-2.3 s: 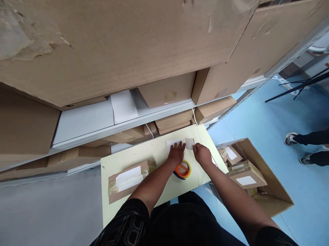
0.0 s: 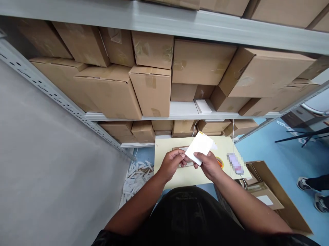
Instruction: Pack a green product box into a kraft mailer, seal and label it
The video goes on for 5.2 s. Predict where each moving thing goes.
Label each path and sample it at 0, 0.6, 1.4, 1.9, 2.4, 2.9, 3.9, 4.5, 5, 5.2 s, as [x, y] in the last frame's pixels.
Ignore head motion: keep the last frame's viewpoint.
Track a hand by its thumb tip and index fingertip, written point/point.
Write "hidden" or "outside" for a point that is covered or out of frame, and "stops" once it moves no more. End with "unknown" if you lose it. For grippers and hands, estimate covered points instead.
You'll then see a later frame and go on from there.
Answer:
white shipping label: [199, 148] [196, 151] [197, 151] [197, 151] [187, 159] [179, 159] [178, 155] [176, 163] [182, 162] [181, 161]
left hand: [186, 155]/[187, 158] [183, 160]/[183, 162] [185, 160]/[185, 161] [187, 160]/[186, 161] [186, 158]/[186, 159] [177, 161]/[178, 163] [177, 163]/[177, 165] [139, 186]/[138, 190] [154, 176]/[156, 173] [183, 172]/[179, 169]
right hand: [194, 153]/[193, 152] [191, 157]/[191, 157] [192, 157]/[192, 157] [191, 157]/[191, 157] [187, 158]/[188, 160] [180, 159]/[179, 162] [180, 162]/[177, 164] [186, 157]/[187, 160] stops

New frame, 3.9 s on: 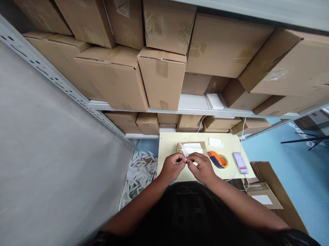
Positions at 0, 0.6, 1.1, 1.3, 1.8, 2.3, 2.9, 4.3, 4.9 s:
white shipping label: [186, 153] [183, 161] [190, 159] [188, 158] [196, 156] [197, 154] [196, 145] [191, 150] [202, 140]
taped kraft mailer box: [192, 150] [192, 150] [192, 150] [192, 150] [192, 150] [192, 150] [192, 150] [191, 152] [201, 142]
left hand: [185, 161]/[185, 163] [143, 178]/[142, 182] [159, 171]/[161, 168] [189, 170]/[185, 166] [192, 162]/[189, 165] [199, 156]/[194, 159] [189, 145]/[188, 150] [182, 151]/[180, 151] [189, 141]/[187, 137]
right hand: [188, 161]/[185, 162] [194, 155]/[194, 159] [194, 155]/[194, 158] [193, 156]/[194, 159] [203, 158]/[204, 161] [201, 153]/[201, 157] [204, 148]/[207, 151] unknown

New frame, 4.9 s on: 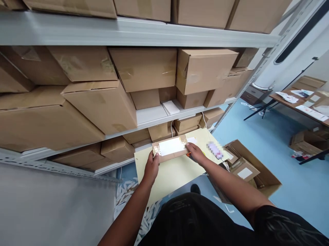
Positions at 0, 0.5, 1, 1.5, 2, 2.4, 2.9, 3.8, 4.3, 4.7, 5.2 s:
white shipping label: [171, 146] [178, 145] [189, 136] [257, 135] [276, 152] [276, 152] hidden hidden hidden hidden hidden
taped kraft mailer box: [170, 148] [178, 147] [189, 138] [256, 136] [274, 155] [274, 155] hidden hidden hidden hidden hidden
left hand: [157, 153]/[157, 149] [167, 151]/[164, 148] [178, 140]/[175, 136] [243, 130]/[238, 126] unknown

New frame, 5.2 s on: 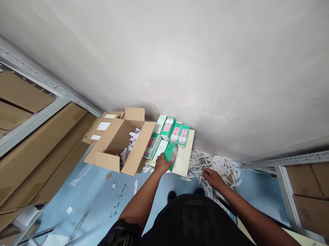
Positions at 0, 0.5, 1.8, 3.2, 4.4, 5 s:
green product box: [170, 154] [167, 155] outside outside outside outside
left hand: [171, 163]/[164, 153] [157, 160]/[166, 154] outside outside outside outside
right hand: [202, 173]/[202, 176] [174, 154]/[171, 153] outside outside outside outside

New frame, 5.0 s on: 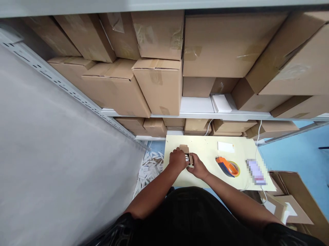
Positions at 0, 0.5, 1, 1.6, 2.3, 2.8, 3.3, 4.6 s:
green product box: [187, 159] [188, 160] [180, 164] [180, 164] [180, 164] [180, 164] [180, 164] [185, 160]
mint green bottle: [187, 159] [187, 157] [187, 153] [196, 152] [202, 161] [186, 165] [184, 177] [186, 161]
left hand: [188, 163]/[183, 155] [186, 162]/[185, 153] [174, 143]/[174, 130] [200, 148]/[192, 137] [205, 158]/[194, 148] [192, 169]/[185, 152] [179, 171]/[189, 166] [177, 162]/[177, 166]
right hand: [188, 168]/[189, 154] [186, 167]/[187, 154] [201, 153]/[191, 151] [206, 163]/[196, 159] [215, 174]/[209, 164] [195, 176]/[195, 167] [191, 156]/[187, 148] [187, 166]/[185, 159]

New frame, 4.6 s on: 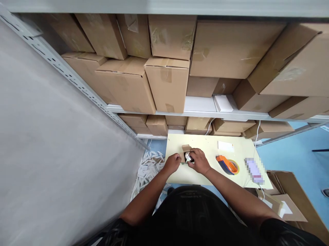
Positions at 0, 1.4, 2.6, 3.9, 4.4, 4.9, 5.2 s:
green product box: [188, 156] [190, 159] [187, 160] [179, 140] [179, 140] [179, 140] hidden
left hand: [180, 158]/[180, 162] [186, 162]/[188, 157] [187, 171]/[182, 156] [170, 175]/[171, 172] [183, 208]/[180, 203] outside unknown
right hand: [189, 162]/[187, 155] [192, 164]/[194, 161] [191, 170]/[190, 160] [199, 166]/[198, 163] [200, 174]/[197, 173] [183, 213]/[182, 209] outside

